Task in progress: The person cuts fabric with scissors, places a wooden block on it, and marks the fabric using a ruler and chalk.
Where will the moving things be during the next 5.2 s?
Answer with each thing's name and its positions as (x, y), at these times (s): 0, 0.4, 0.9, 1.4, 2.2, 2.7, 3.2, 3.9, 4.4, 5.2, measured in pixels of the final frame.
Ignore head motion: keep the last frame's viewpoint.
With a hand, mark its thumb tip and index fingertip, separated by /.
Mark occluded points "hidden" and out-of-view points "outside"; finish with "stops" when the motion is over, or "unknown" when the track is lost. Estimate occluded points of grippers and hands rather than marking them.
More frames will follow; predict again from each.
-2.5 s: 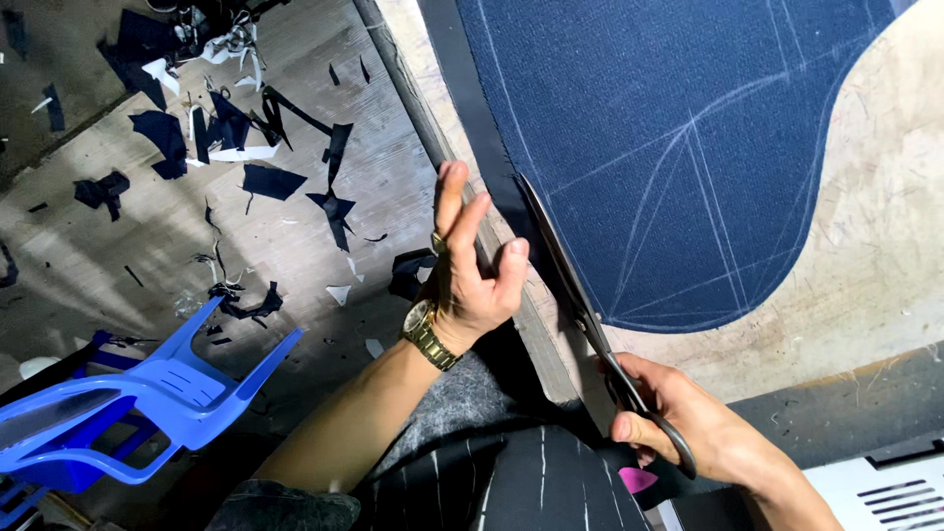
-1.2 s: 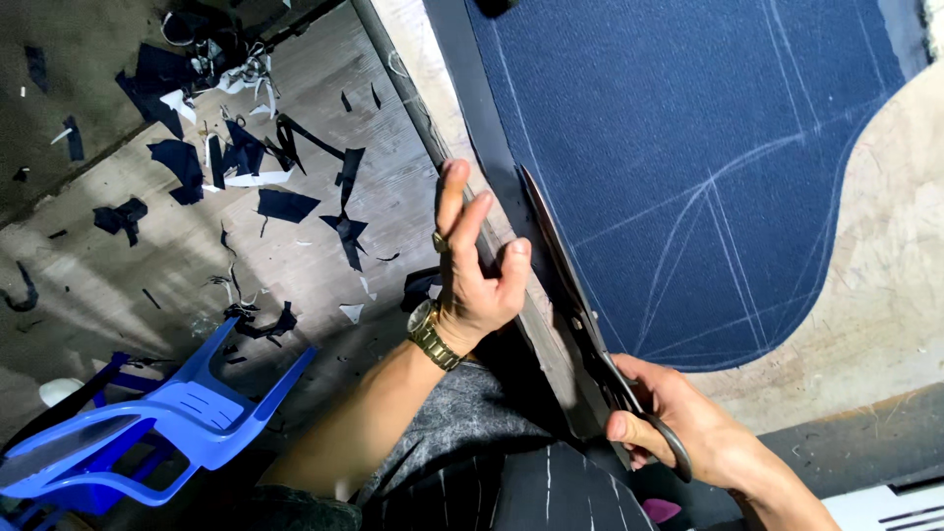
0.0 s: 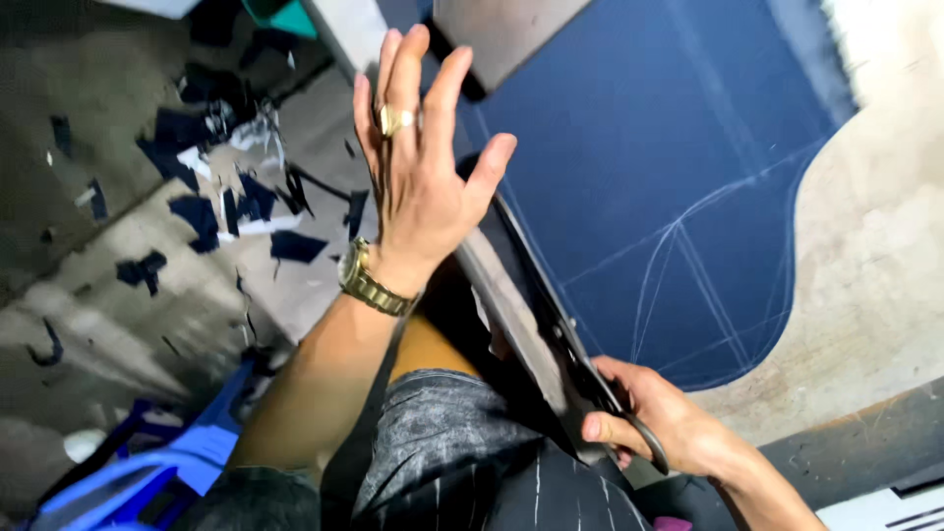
large tailor's scissors: (572, 342) (584, 350) (575, 355) (560, 323) (531, 293) (533, 281) (508, 236) (501, 208) (485, 184) (472, 143)
rectangular wooden block: (501, 30) outside (645, 73) (632, 47) stops
left hand: (497, 125)/(458, 60) (563, 34)/outside (555, 30)/(690, 10) (462, 189)/(439, 125) (463, 198)/(439, 139) (433, 153)/(399, 85) (441, 148)/(404, 79) (412, 87)/(377, 10) (412, 87)/(378, 11) (386, 33)/outside
right hand: (582, 422)/(590, 405) (577, 426)/(574, 401) (585, 438)/(571, 420) (572, 414)/(557, 394) (528, 382)/(526, 365) (532, 373)/(534, 362) (509, 317)/(497, 305) (493, 294)/(502, 297) (484, 260)/(482, 269) (464, 222)/(477, 239)

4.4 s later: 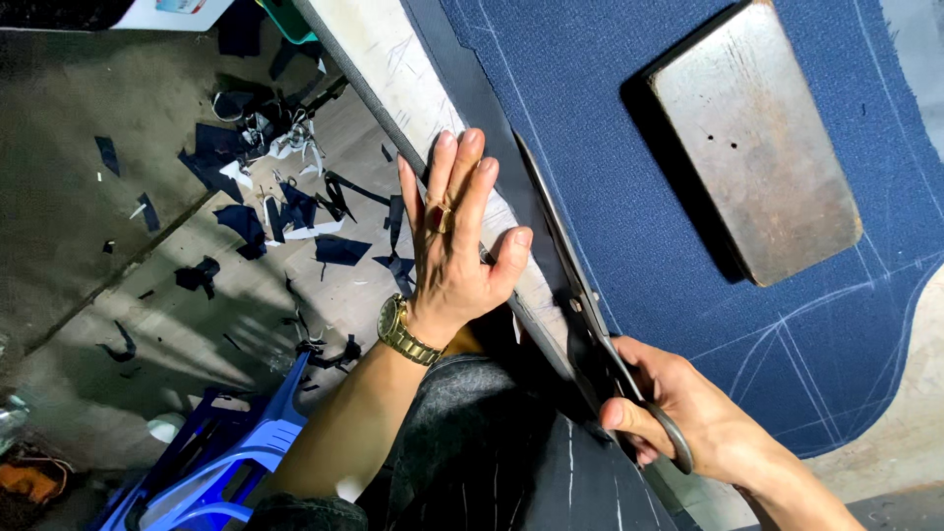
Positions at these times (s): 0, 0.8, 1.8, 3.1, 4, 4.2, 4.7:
large tailor's scissors: (590, 307) (577, 268) (574, 248) (314, 308) (223, 60) (227, 46) (236, 34)
left hand: (520, 228)/(490, 166) (496, 182)/(459, 112) (496, 183)/(458, 111) outside outside outside outside
right hand: (607, 414)/(586, 387) (586, 378)/(584, 366) (579, 356)/(584, 347) (236, 394)/(238, 342) outside/(136, 17) outside outside

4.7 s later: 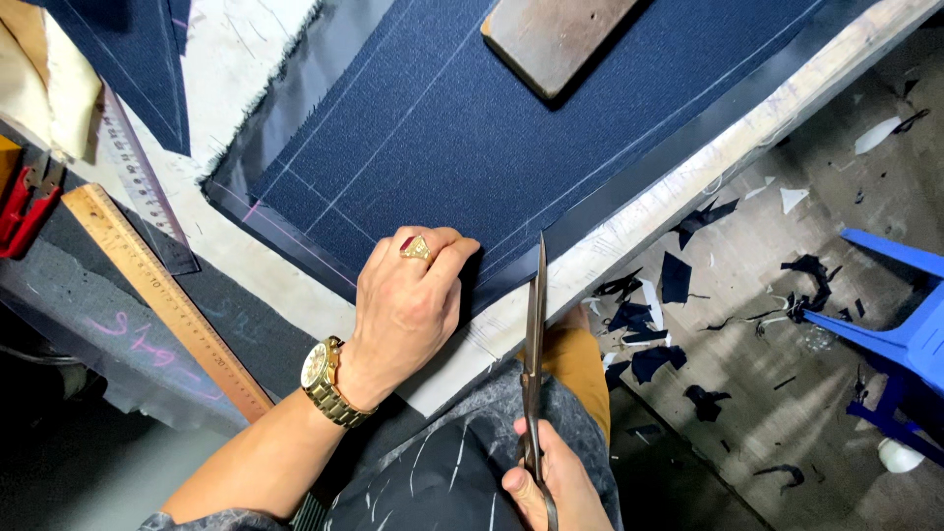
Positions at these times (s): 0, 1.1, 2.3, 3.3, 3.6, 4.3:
large tailor's scissors: (531, 381) (775, 331) (650, 149) (625, 180) (623, 180) (596, 196)
long dark fabric strip: (671, 150) (632, 278) hidden hidden hidden hidden
left hand: (440, 263)/(472, 244) (603, 331)/(591, 334) (518, 274)/(530, 264) (513, 279)/(533, 273) (500, 294)/(508, 286) (493, 300)/(513, 295)
right hand: (503, 457)/(513, 430) (841, 414)/(826, 402) (779, 135)/(756, 130) (734, 183)/(734, 154) (741, 179)/(733, 156) (700, 202)/(691, 178)

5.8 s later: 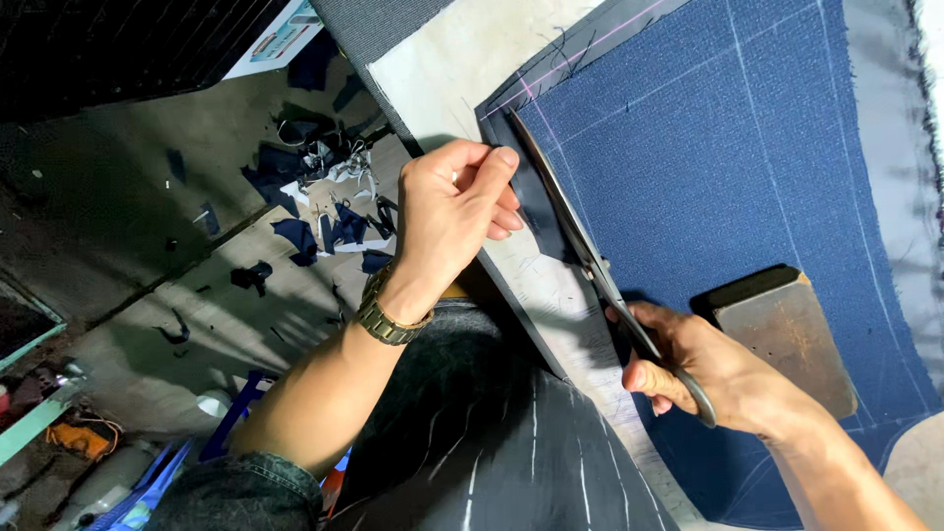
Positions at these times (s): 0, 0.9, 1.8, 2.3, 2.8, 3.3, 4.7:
large tailor's scissors: (602, 274) (594, 267) (550, 394) (405, 241) (399, 242) (411, 219) (408, 190)
short dark fabric strip: (524, 184) (503, 171) hidden hidden hidden hidden hidden
narrow fabric strip with pink chalk line: (578, 52) (578, 52) (578, 52) (578, 52) (622, 21) (619, 15) (589, 36)
left hand: (514, 152)/(514, 179) (497, 167)/(500, 176) (493, 37)/(506, 49) (513, 65)/(501, 92) (538, 72)/(603, 60) (536, 71)/(577, 76) (520, 105)/(499, 120)
right hand: (628, 378)/(598, 324) (613, 375)/(594, 330) outside/(487, 424) (348, 316)/(335, 257) (350, 315)/(354, 250) (337, 267)/(334, 229) (321, 238)/(318, 227)

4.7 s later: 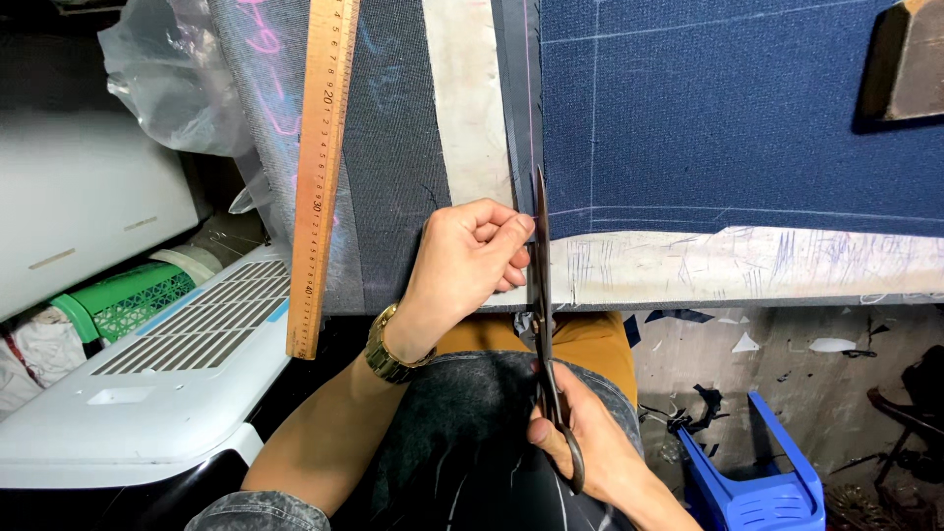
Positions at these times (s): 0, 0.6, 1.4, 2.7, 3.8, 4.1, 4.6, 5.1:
large tailor's scissors: (544, 330) (541, 330) (548, 295) (545, 237) (546, 155) (551, 150) (547, 137) outside
narrow fabric strip with pink chalk line: (518, 118) (517, 123) (515, 78) (511, 44) (514, 22) (515, 12) (503, 5) (521, 89)
left hand: (531, 221)/(533, 239) (529, 220)/(531, 239) (527, 156)/(523, 185) (515, 50)/(511, 88) (517, 51)/(520, 74) (518, 49)/(521, 73) (508, 54)/(515, 77) (690, 381)/(655, 387)
right hand: (536, 422)/(532, 406) (532, 422)/(523, 383) (537, 389)/(524, 352) (533, 324)/(522, 299) (535, 243)/(519, 244) (541, 239)/(527, 241) (551, 233)/(534, 243) outside/(848, 364)

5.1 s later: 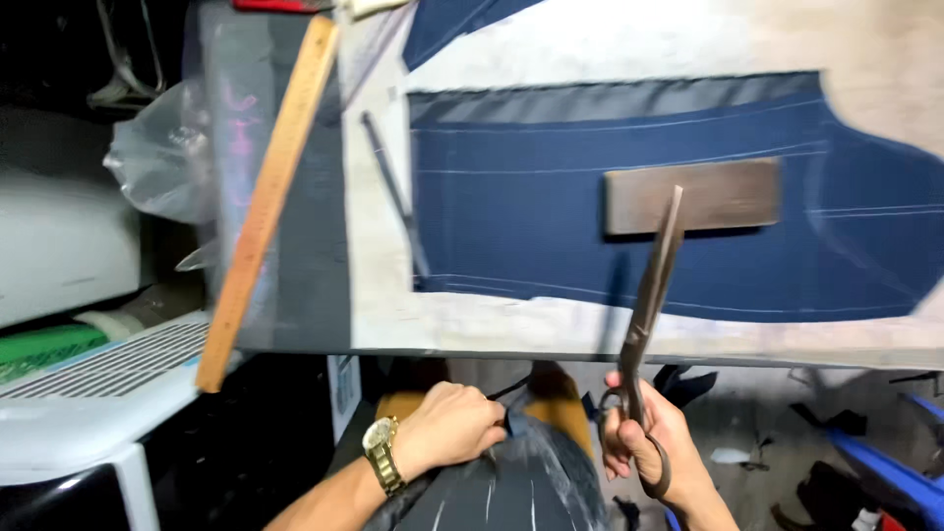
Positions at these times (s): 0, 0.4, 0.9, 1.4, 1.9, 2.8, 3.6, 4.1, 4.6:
large tailor's scissors: (637, 345) (826, 393) (880, 332) outside outside (934, 72) (939, 70) (898, 71) (858, 80)
rectangular wooden block: (692, 196) (692, 196) (692, 196) (681, 193) (472, 221) (557, 210) stops
left hand: (506, 403)/(483, 410) (397, 190)/(382, 180) (394, 416)/(394, 420) (719, 221)/(754, 150) (522, 239)/(461, 209) (699, 213)/(700, 200) (706, 208)/(703, 197) stops
right hand: (625, 431)/(595, 384) (802, 466)/(789, 434) (883, 393)/(869, 369) outside outside outside outside outside outside/(911, 100)

